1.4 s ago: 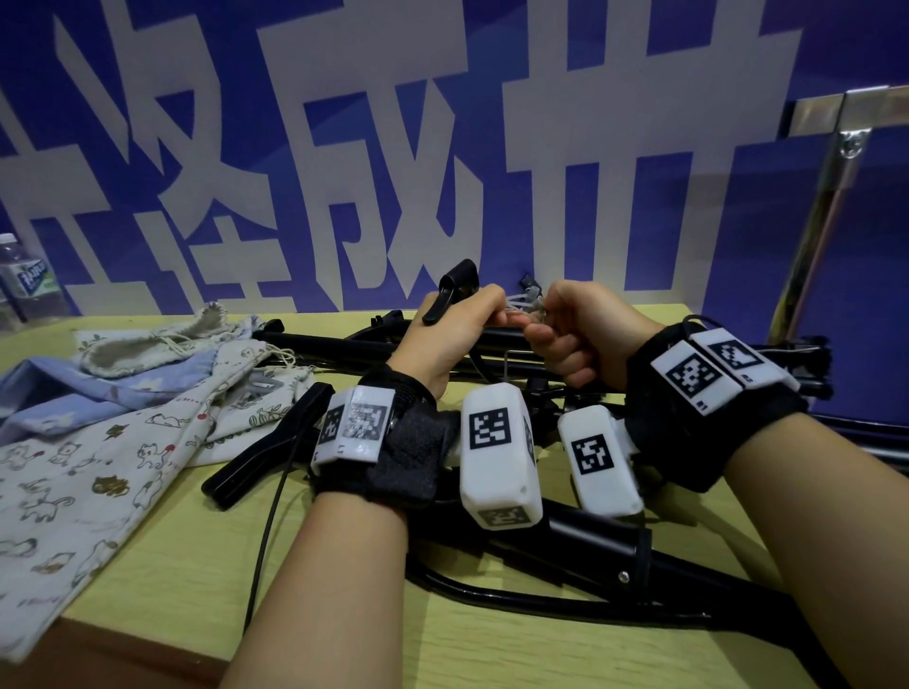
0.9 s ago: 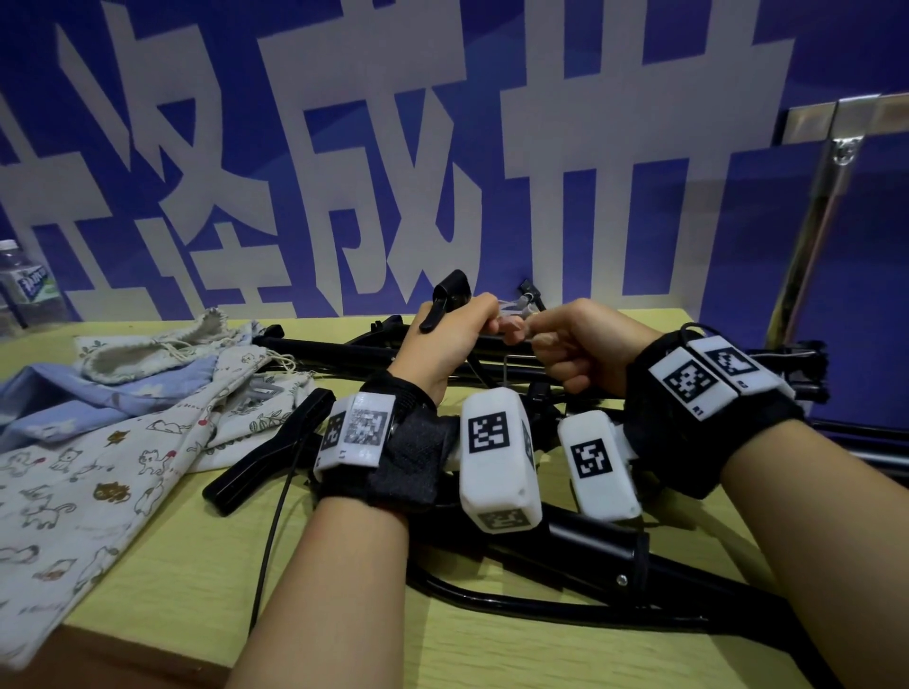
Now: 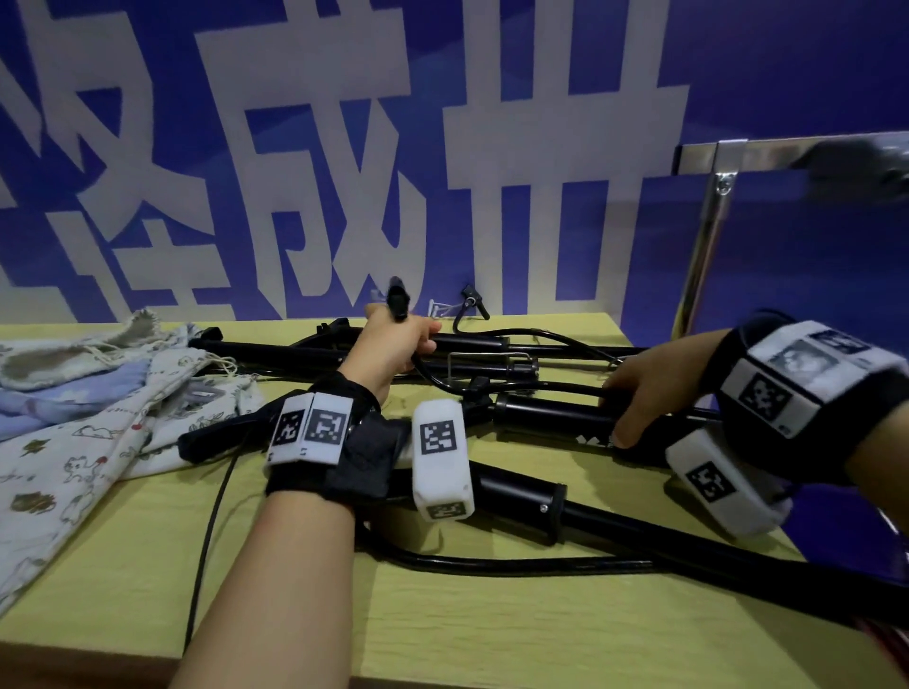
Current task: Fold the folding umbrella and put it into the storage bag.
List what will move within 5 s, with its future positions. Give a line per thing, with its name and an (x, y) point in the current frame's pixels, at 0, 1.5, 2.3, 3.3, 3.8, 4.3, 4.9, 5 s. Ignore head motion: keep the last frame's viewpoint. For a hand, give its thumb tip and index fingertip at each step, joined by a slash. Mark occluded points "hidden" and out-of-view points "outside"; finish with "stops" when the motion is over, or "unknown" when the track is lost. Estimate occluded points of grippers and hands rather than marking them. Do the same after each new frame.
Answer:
black bicycle pump: (668, 435) (649, 371) (671, 362) (552, 329) (574, 283) (631, 212) (685, 246) (687, 259)
cream animal-print drawstring bag: (57, 476) (57, 476) (57, 476) outside (138, 283) (350, 131) (443, 340) (466, 353)
left hand: (425, 329)/(419, 312) (491, 408)/(491, 402) (462, 352)/(474, 350) (141, 391)/(129, 399) (65, 165)/(140, 156) (251, 62)/(339, 22) (408, 206)/(437, 210) (461, 227)/(475, 241)
right hand: (609, 443)/(604, 426) (560, 381)/(482, 368) (555, 370)/(490, 373) (458, 340)/(385, 315) (485, 299)/(417, 262) (622, 233)/(567, 173) (676, 267)/(618, 211) (682, 280)/(623, 222)

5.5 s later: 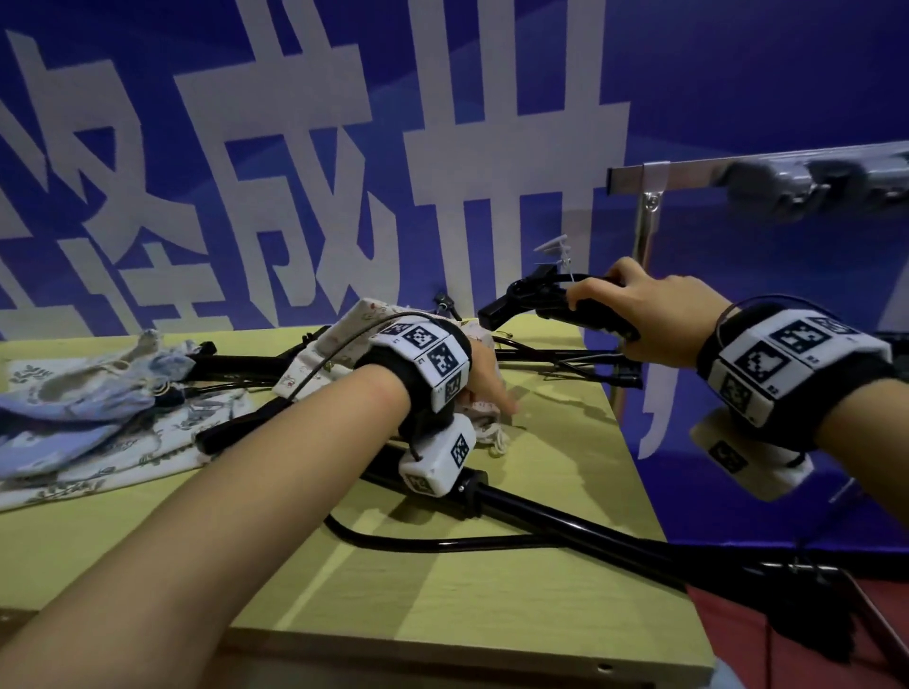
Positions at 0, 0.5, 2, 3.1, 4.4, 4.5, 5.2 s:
black bicycle pump: (622, 320) (644, 333) (599, 330) (688, 282) (730, 242) (745, 212) (581, 83)
cream animal-print drawstring bag: (348, 348) (347, 350) (435, 356) (455, 353) (546, 359) (545, 357) (540, 273)
left hand: (522, 408)/(479, 404) (489, 424)/(470, 409) (388, 295)/(429, 232) (450, 268)/(484, 179) (560, 309)/(548, 275) (551, 291)/(541, 261) (557, 205)/(552, 180)
right hand: (622, 339)/(571, 289) (638, 352)/(594, 296) (545, 348)/(484, 312) (554, 322)/(480, 325) (571, 296)/(565, 251) (574, 278)/(570, 235) outside

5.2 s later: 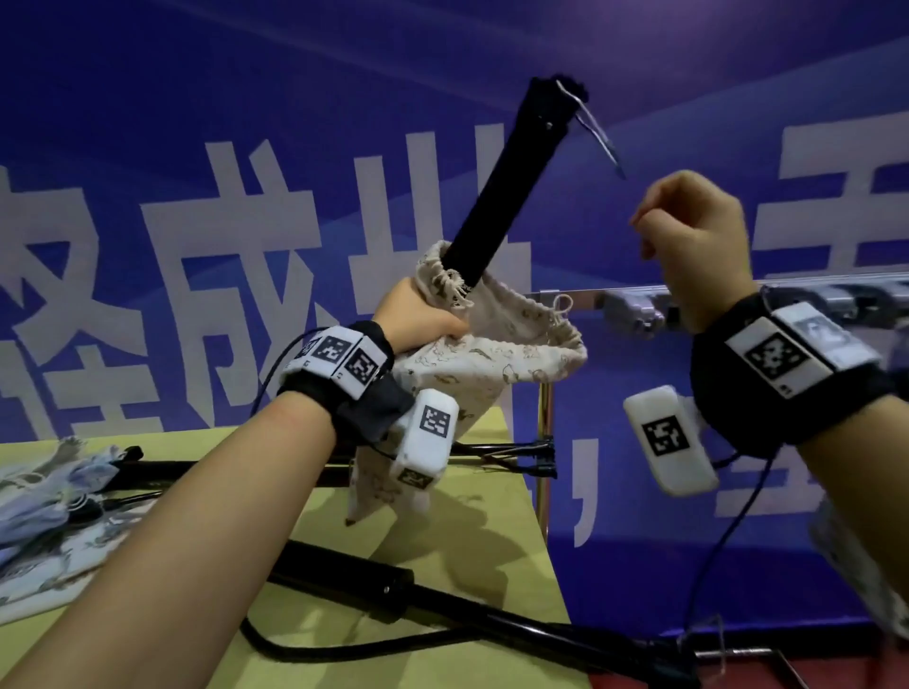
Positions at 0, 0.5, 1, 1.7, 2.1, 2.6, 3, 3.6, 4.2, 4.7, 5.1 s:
black bicycle pump: (476, 249) (564, 224) (632, 300) (646, 422) (650, 446) (673, 457) (688, 464) (691, 489) (682, 498) (686, 503) (672, 502)
cream animal-print drawstring bag: (454, 384) (602, 383) (674, 450) (669, 541) (666, 559) (657, 550) (659, 553) (663, 575) (648, 553) (642, 579) (640, 571)
left hand: (466, 330)/(460, 313) (600, 308)/(590, 295) (658, 378)/(654, 365) (665, 471)/(666, 451) (636, 474)/(638, 479) (605, 483)/(596, 485) (587, 485)/(595, 493) (594, 438)/(600, 446) (594, 447)/(614, 432) (601, 441)/(625, 429) (601, 443)/(629, 435)
right hand: (641, 227)/(638, 218) (661, 205)/(640, 229) (733, 348)/(727, 362) (630, 396)/(643, 406) (626, 412)/(663, 427) (649, 425)/(675, 421) (663, 435)/(689, 437) (668, 471)/(701, 491) (715, 500)/(691, 472) (697, 521)/(703, 527) (689, 523)/(695, 523)

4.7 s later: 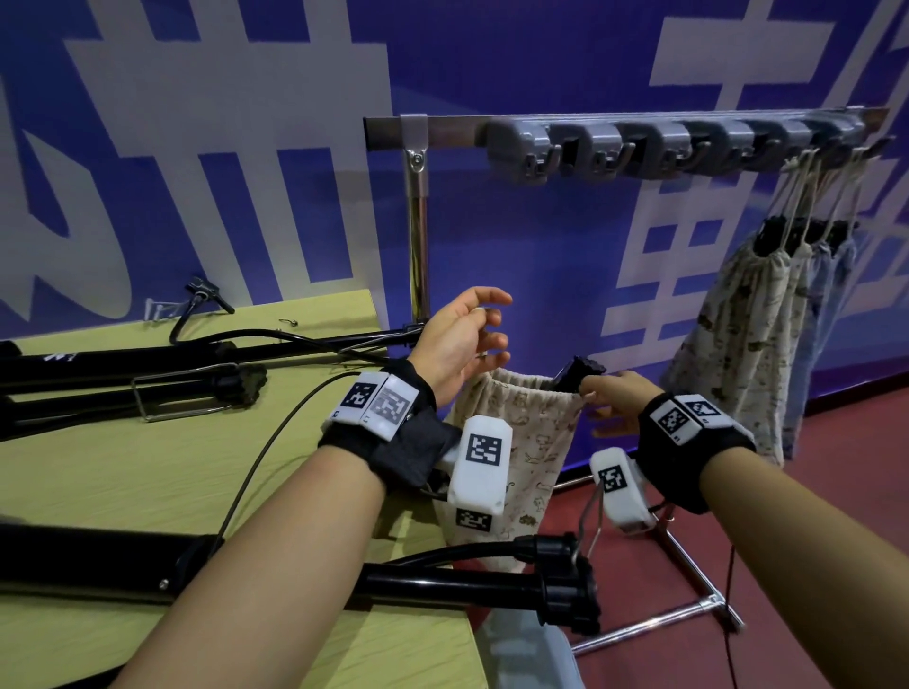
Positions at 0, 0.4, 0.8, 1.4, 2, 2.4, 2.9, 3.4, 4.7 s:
black bicycle pump: (571, 378) (557, 380) (564, 385) (564, 384) (539, 392) (514, 380) (566, 389) (526, 385) (535, 382)
cream animal-print drawstring bag: (525, 462) (524, 455) (526, 460) (541, 468) (548, 465) (539, 462) (551, 467) (556, 461) (557, 479)
left hand: (483, 320)/(511, 302) (484, 322)/(516, 310) (482, 326)/(518, 308) (470, 333)/(506, 320) (482, 326)/(509, 340) (472, 302)/(478, 340) (488, 331)/(500, 327) (497, 337)/(510, 320) (503, 344)/(498, 308)
right hand: (578, 393)/(584, 397) (570, 395)/(576, 395) (577, 396)/(583, 417) (597, 369)/(607, 388) (590, 326)/(593, 330) (574, 334)/(582, 323) (591, 361)/(613, 369) (593, 324)/(574, 282) (546, 300)/(549, 339)

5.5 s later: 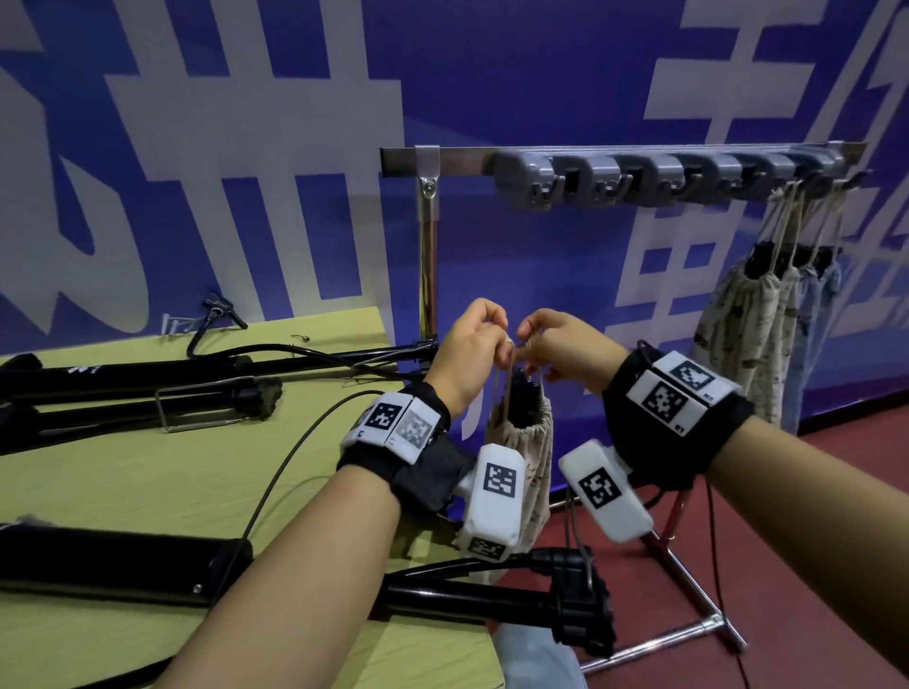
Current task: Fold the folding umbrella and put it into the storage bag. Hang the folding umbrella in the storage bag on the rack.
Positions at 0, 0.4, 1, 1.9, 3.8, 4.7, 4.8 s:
black bicycle pump: (523, 405) (514, 399) (574, 358) (746, 257) (711, 279) (717, 263) (717, 263)
cream animal-print drawstring bag: (528, 476) (529, 488) (652, 466) (891, 376) (758, 364) (755, 415) (755, 415)
left hand: (492, 334)/(504, 329) (494, 320)/(498, 310) (579, 283)/(574, 311) (759, 187)/(764, 197) (709, 251)/(710, 256) (535, 197)/(546, 196) (483, 203)/(497, 204)
right hand: (513, 356)/(519, 337) (519, 355)/(520, 331) (603, 292)/(617, 273) (797, 201)/(773, 205) (721, 251)/(730, 258) (619, 243)/(618, 243) (581, 252)/(579, 253)

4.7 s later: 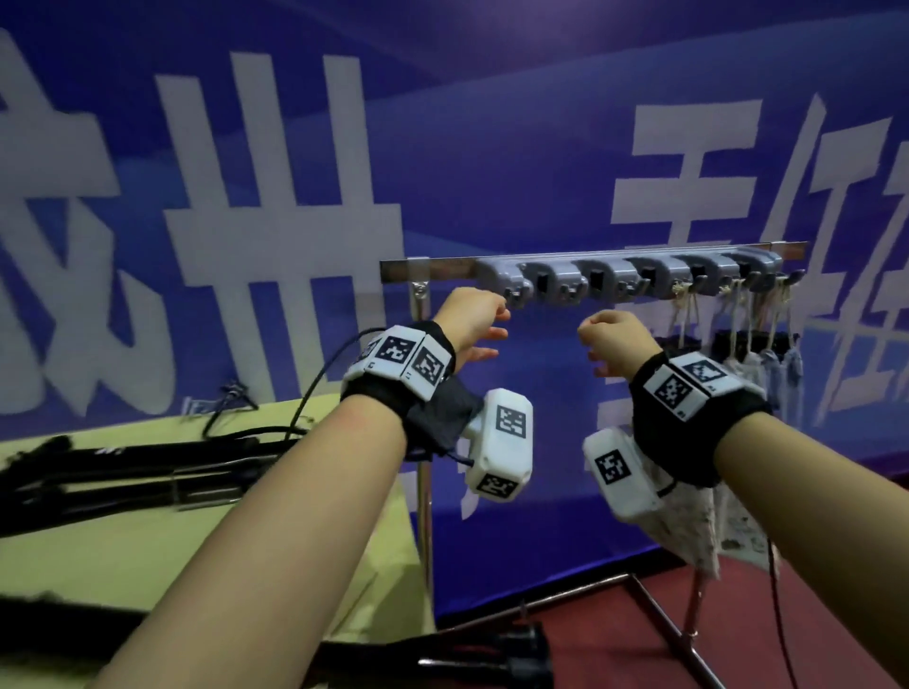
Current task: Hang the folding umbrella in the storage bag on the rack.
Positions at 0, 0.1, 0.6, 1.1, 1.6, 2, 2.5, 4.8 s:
black bicycle pump with T-handle: (64, 504) (64, 504) (64, 504) (64, 504) (74, 481) (74, 480) (92, 424) (124, 445)
left hand: (500, 305)/(509, 303) (455, 311)/(465, 313) (256, 407)/(261, 408) (192, 455)/(198, 452) (148, 465)/(148, 461) (117, 467)/(133, 479) (135, 458)/(135, 441) unknown
right hand: (580, 337)/(575, 339) (546, 346)/(542, 348) (366, 382)/(358, 386) (295, 459)/(292, 459) (254, 475)/(258, 446) (244, 480)/(240, 467) (262, 437)/(256, 421) (350, 409)/(341, 397)

